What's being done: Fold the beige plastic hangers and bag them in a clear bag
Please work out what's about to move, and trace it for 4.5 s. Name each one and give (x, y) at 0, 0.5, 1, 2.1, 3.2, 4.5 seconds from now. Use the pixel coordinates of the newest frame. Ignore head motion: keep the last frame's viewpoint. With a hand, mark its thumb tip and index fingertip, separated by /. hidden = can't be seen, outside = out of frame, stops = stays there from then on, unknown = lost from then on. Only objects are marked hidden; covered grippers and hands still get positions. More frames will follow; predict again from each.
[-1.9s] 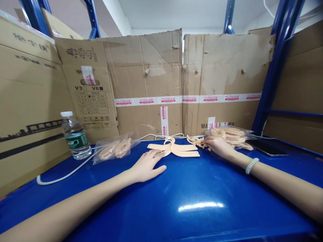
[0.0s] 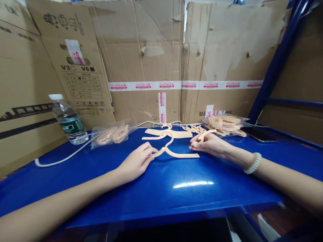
beige plastic hanger: (166, 149) (163, 148) (161, 144) (161, 145) (159, 138) (167, 153)
small beige hanger end hook: (202, 136) (202, 137) (200, 136) (199, 134) (207, 127) (210, 150)
left hand: (153, 155)/(159, 155) (154, 153)/(158, 154) (153, 151)/(157, 150) (153, 152)/(157, 152) (154, 152)/(155, 145) unknown
right hand: (192, 146)/(192, 141) (195, 146)/(194, 146) (196, 141)/(195, 143) (191, 144)/(195, 143) (201, 127)/(198, 128) unknown

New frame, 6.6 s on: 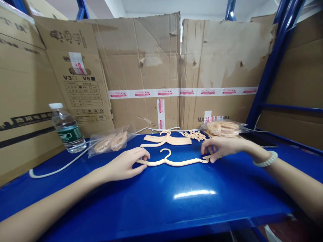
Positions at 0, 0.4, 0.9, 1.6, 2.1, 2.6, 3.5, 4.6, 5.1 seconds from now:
small beige hanger end hook: (209, 157) (205, 156) (201, 157) stops
left hand: (144, 166)/(149, 162) (145, 160)/(146, 162) (146, 152)/(150, 146) (145, 157)/(150, 152) (147, 154)/(152, 148) (152, 159)/(155, 162) (151, 158)/(155, 160) (148, 155)/(152, 156) (148, 156)/(153, 157)
right hand: (210, 164)/(203, 157) (204, 157)/(205, 156) (194, 145)/(192, 145) (193, 142)/(198, 141) (191, 148)/(195, 146) (205, 140)/(200, 139) (201, 135)/(199, 137) (194, 142)/(196, 138) (194, 146)/(195, 148)

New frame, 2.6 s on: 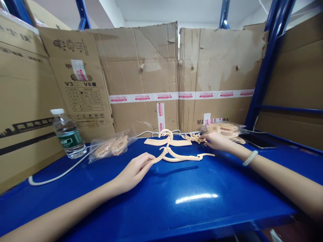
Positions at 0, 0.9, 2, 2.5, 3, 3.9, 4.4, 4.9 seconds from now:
beige plastic hanger: (167, 149) (166, 146) (164, 144) (165, 146) (166, 150) (164, 145) (163, 153) (162, 157)
small beige hanger end hook: hidden (201, 135) (200, 130) (199, 139) (198, 140) (200, 136) (205, 140) (204, 156)
left hand: (154, 161)/(157, 164) (153, 160)/(156, 162) (150, 157)/(154, 158) (150, 158)/(155, 159) (150, 159)/(155, 159) (150, 160)/(154, 159) (144, 159)/(147, 162) (143, 164)/(143, 166)
right hand: (205, 141)/(200, 141) (202, 136)/(199, 138) (195, 143)/(197, 140) (195, 147)/(196, 149) (194, 149)/(197, 149) (192, 144)/(195, 143) (207, 139)/(205, 139) (206, 160)/(206, 158)

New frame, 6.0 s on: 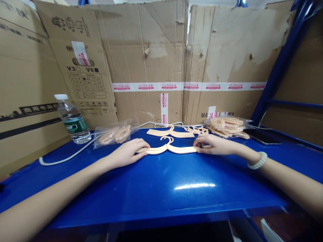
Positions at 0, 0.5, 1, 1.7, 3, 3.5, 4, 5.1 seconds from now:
right hand: (197, 151)/(195, 150) (198, 145)/(195, 145) (207, 146)/(203, 142) (211, 149)/(203, 147) (207, 145)/(203, 147) stops

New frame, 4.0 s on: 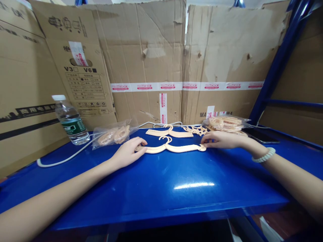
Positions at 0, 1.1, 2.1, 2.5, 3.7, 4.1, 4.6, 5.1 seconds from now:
left hand: (146, 147)/(146, 146) (145, 147)/(146, 146) (146, 147)/(147, 146) (148, 149)/(150, 147) (147, 145)/(153, 138) (151, 148)/(156, 146) stops
right hand: (204, 146)/(202, 147) (205, 146)/(202, 147) (199, 136)/(195, 137) (193, 139)/(189, 135) (192, 144)/(198, 143) (203, 126)/(203, 128) (198, 133)/(199, 134) (199, 131)/(200, 133)

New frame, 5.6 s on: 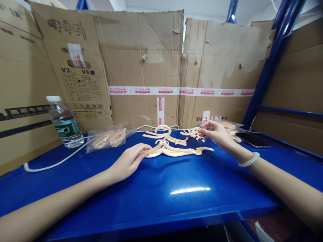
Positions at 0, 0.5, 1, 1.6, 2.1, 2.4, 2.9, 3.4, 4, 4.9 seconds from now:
beige plastic hanger: (164, 143) (163, 142) (164, 143) (165, 145) (163, 136) (159, 136) (161, 147) (163, 148) stops
small beige hanger end hook: (199, 130) (202, 127) (198, 134) (195, 138) (199, 131) (200, 126) (203, 141) (203, 148) (202, 149) (200, 150)
left hand: (147, 152)/(153, 151) (147, 152)/(152, 151) (148, 152)/(153, 150) (148, 153)/(153, 151) (148, 152)/(153, 150) (150, 153)/(150, 150) (142, 152)/(147, 153) (142, 159)/(144, 161) (145, 158)/(146, 160) (145, 158)/(148, 151)
right hand: (198, 131)/(201, 129) (195, 140)/(197, 139) (195, 148)/(194, 145) (191, 149)/(195, 147) (186, 145)/(193, 143) (192, 134)/(193, 133) (204, 141)/(204, 141) (205, 152)/(206, 151) (196, 156)/(192, 149) (198, 160)/(191, 150)

